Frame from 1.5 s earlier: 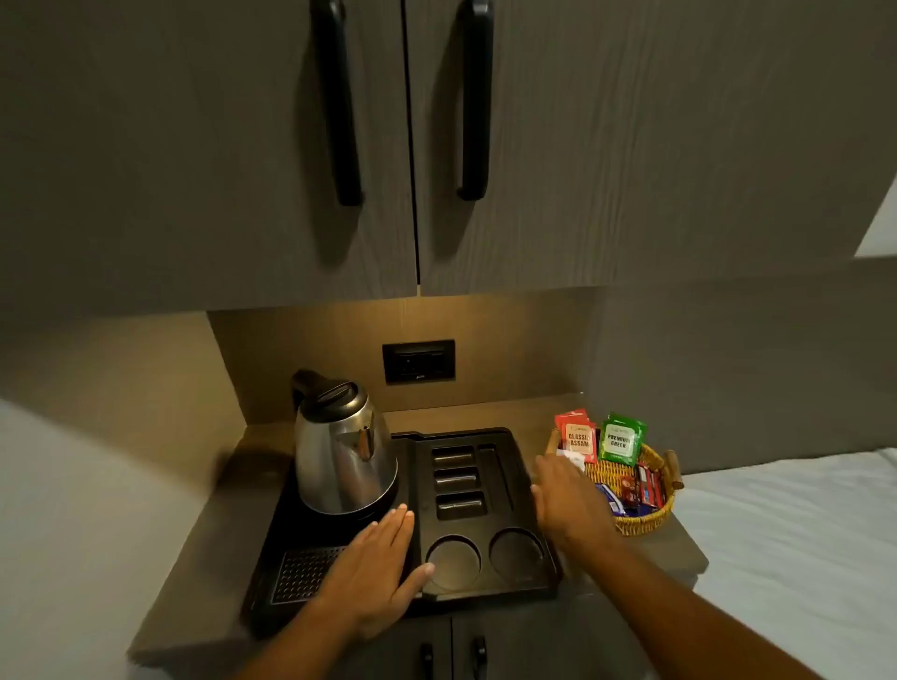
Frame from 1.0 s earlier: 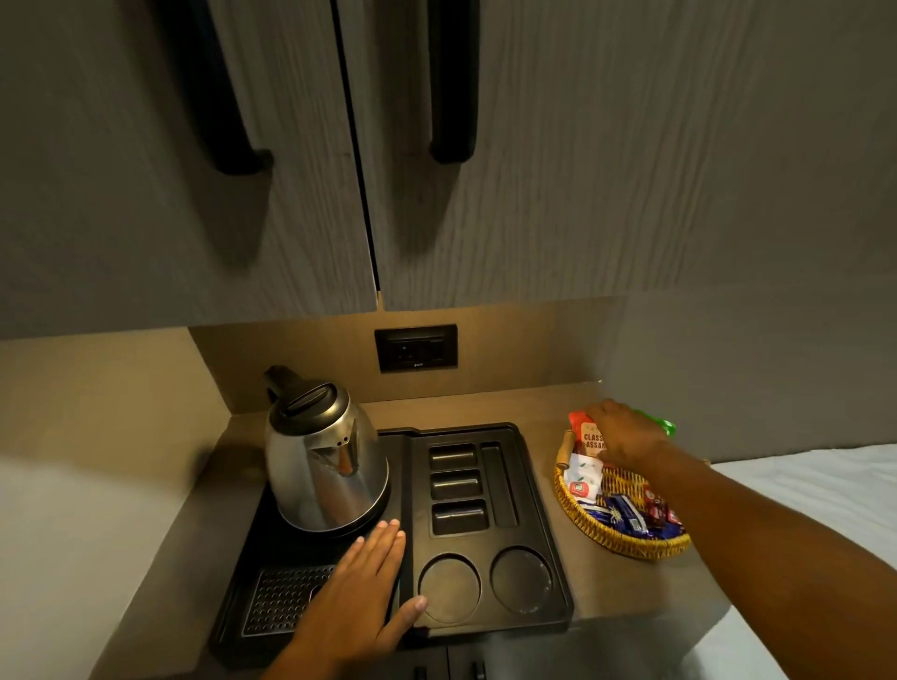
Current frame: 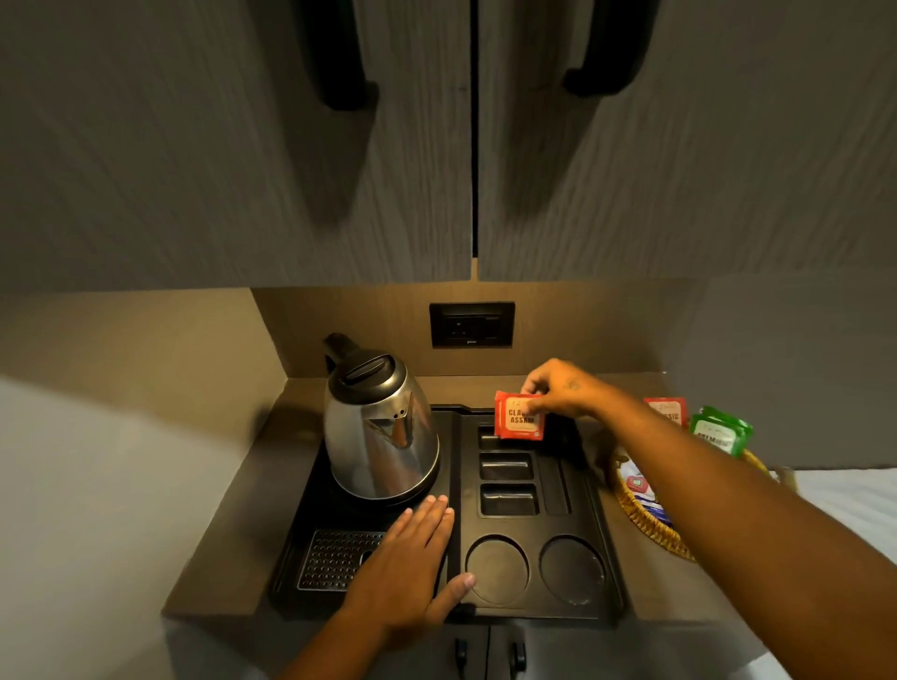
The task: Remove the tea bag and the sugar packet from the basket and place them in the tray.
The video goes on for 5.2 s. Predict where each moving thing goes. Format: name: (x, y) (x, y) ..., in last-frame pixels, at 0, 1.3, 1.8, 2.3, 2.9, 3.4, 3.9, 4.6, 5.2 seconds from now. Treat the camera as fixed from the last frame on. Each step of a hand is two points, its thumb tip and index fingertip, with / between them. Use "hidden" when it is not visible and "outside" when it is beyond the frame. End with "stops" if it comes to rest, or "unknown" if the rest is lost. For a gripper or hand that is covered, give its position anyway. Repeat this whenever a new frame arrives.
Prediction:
red Classic Assam tea bag: (520, 416) (499, 417) stops
green Premium Green tea bag: hidden (710, 442) (527, 441) (502, 451) stops
white sugar packet: (635, 480) (635, 480) hidden hidden (655, 470) (521, 483) (510, 492) stops
blue sachets: (655, 510) (655, 510) (655, 510) (655, 510) (655, 510) (655, 510) (684, 518) (600, 475) (540, 445)
right hand: (524, 410)/(522, 405) (718, 442)/(726, 434) (531, 433)/(530, 428) (547, 424)/(548, 399) (653, 472)/(660, 472) (521, 482)/(521, 478) (670, 489)/(696, 486) (642, 456)/(668, 466) (539, 426)/(546, 429)

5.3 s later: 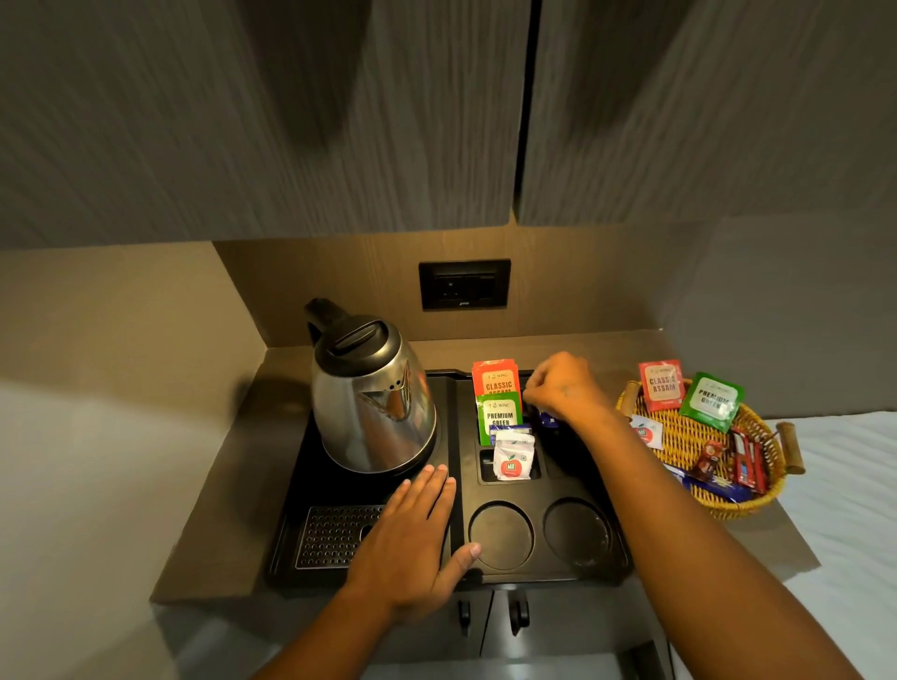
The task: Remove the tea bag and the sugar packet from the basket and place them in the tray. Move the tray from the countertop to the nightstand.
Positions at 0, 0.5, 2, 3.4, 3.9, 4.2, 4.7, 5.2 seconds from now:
black serving tray: (451, 481) (451, 481) (451, 481) (451, 481) (447, 481) (445, 484) (471, 450) outside
steel electric kettle: (371, 395) (371, 395) (371, 395) (371, 395) (371, 395) (366, 398) (385, 328) outside
red Classic Assam tea bag: (496, 380) (496, 380) (496, 380) (496, 380) (496, 380) (495, 381) (533, 334) outside
green Premium Green tea bag: (499, 414) (499, 414) (499, 414) (499, 414) (499, 414) (497, 417) (532, 370) outside
white sugar packet: (513, 457) (513, 457) (513, 457) (513, 457) (513, 457) (505, 463) (549, 427) outside
blue sachets: (547, 418) hidden (546, 409) (546, 409) (546, 409) (545, 409) (589, 367) outside
red-brown coffee sachet: (708, 460) (708, 460) (710, 477) (554, 451) (554, 451) (552, 453) (601, 414) outside
left hand: (477, 541)/(454, 470) (477, 540)/(453, 471) (477, 542)/(452, 471) (477, 537)/(456, 474) (307, 469)/(297, 480) unknown
right hand: (525, 397)/(527, 399) (528, 438)/(520, 423) (706, 453)/(724, 432) (639, 458)/(653, 475) (581, 449)/(585, 475) (590, 437)/(590, 468) (646, 399)/(647, 421) outside

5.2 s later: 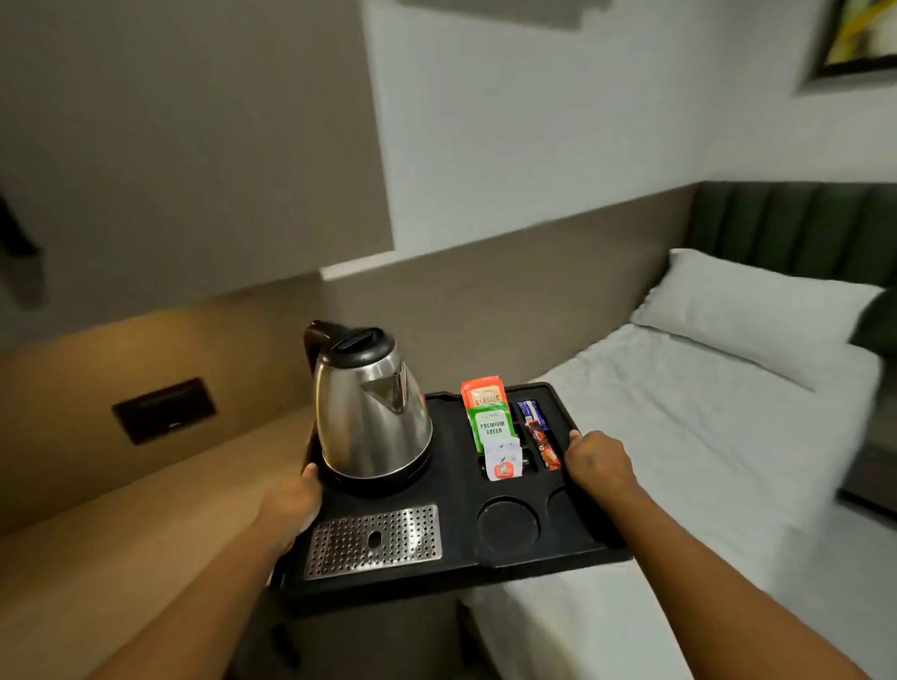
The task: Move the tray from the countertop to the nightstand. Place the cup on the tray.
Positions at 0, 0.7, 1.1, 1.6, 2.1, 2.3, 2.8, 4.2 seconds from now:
black serving tray: (451, 494) outside outside outside outside outside stops
steel electric kettle: (370, 404) outside outside outside outside outside outside outside
red Classic Assam tea bag: (484, 394) outside outside outside outside outside outside outside
green Premium Green tea bag: (492, 426) outside outside outside outside outside outside outside
white sugar packet: (503, 461) outside outside outside outside outside outside outside
blue sachets: (531, 415) outside outside outside outside outside outside outside
red-brown coffee sachet: (544, 447) outside outside outside outside outside outside outside
left hand: (309, 466)/(306, 494) (836, 398)/(804, 422) outside outside outside outside outside outside
right hand: (573, 430)/(578, 455) outside outside outside outside outside outside outside

